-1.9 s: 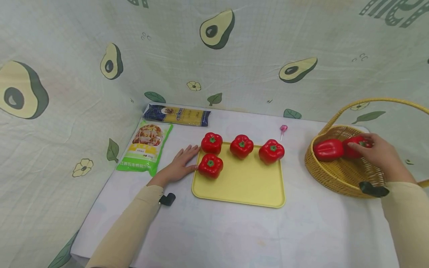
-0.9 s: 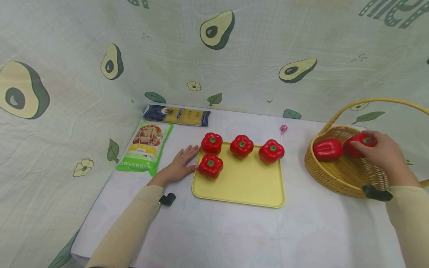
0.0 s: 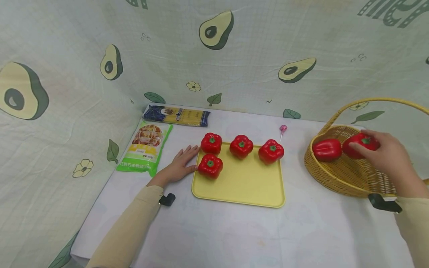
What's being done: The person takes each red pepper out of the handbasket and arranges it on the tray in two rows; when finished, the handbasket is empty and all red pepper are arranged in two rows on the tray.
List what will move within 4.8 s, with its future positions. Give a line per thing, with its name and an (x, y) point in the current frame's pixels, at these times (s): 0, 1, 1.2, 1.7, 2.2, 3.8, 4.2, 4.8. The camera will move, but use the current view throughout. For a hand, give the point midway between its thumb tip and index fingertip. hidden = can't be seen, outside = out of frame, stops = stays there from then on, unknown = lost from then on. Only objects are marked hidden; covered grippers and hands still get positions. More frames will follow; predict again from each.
red bell pepper: (359, 146) (354, 152) (349, 154) (341, 155) (333, 158) (286, 178) (273, 179) (258, 176)
right hand: (365, 138) (356, 146) (351, 146) (342, 148) (332, 155) (282, 178) (270, 178) (254, 177)

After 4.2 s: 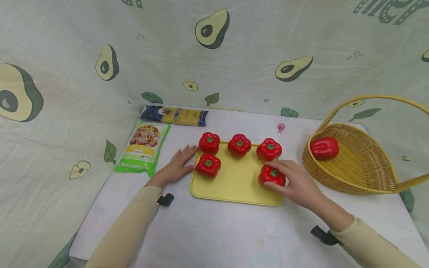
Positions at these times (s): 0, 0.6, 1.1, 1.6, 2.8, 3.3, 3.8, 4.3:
red bell pepper: (271, 177) (256, 175) (248, 171) (243, 171) (239, 170) stops
right hand: (268, 177) (252, 176) (243, 173) (238, 171) (234, 171) (238, 171) (245, 171) (258, 170)

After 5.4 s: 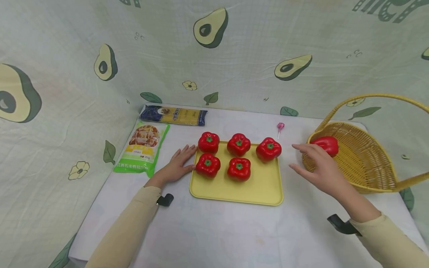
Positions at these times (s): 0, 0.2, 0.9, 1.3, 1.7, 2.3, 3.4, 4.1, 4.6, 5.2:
red bell pepper: (325, 147) (325, 147) (325, 147) (325, 147) (325, 147) (325, 147) (324, 147) (327, 146) (330, 144) (334, 144)
right hand: (295, 159) (303, 155) (326, 145) (332, 140) (336, 136) (335, 136) (332, 145) (337, 142) (337, 139) (337, 137)

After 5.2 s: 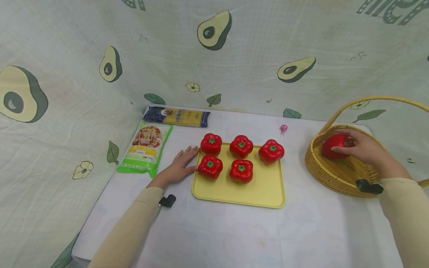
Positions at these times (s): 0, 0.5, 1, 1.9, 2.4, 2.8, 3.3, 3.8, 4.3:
red bell pepper: (337, 147) (337, 146) (337, 147) (338, 146) (341, 146) (343, 146) (346, 147) stops

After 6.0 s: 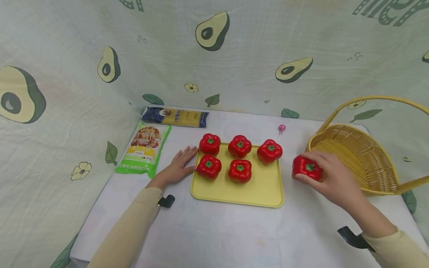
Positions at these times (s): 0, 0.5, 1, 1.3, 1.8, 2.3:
red bell pepper: (307, 170) (290, 176) (278, 177) (273, 177) stops
right hand: (303, 169) (285, 177) (274, 179) (269, 179) stops

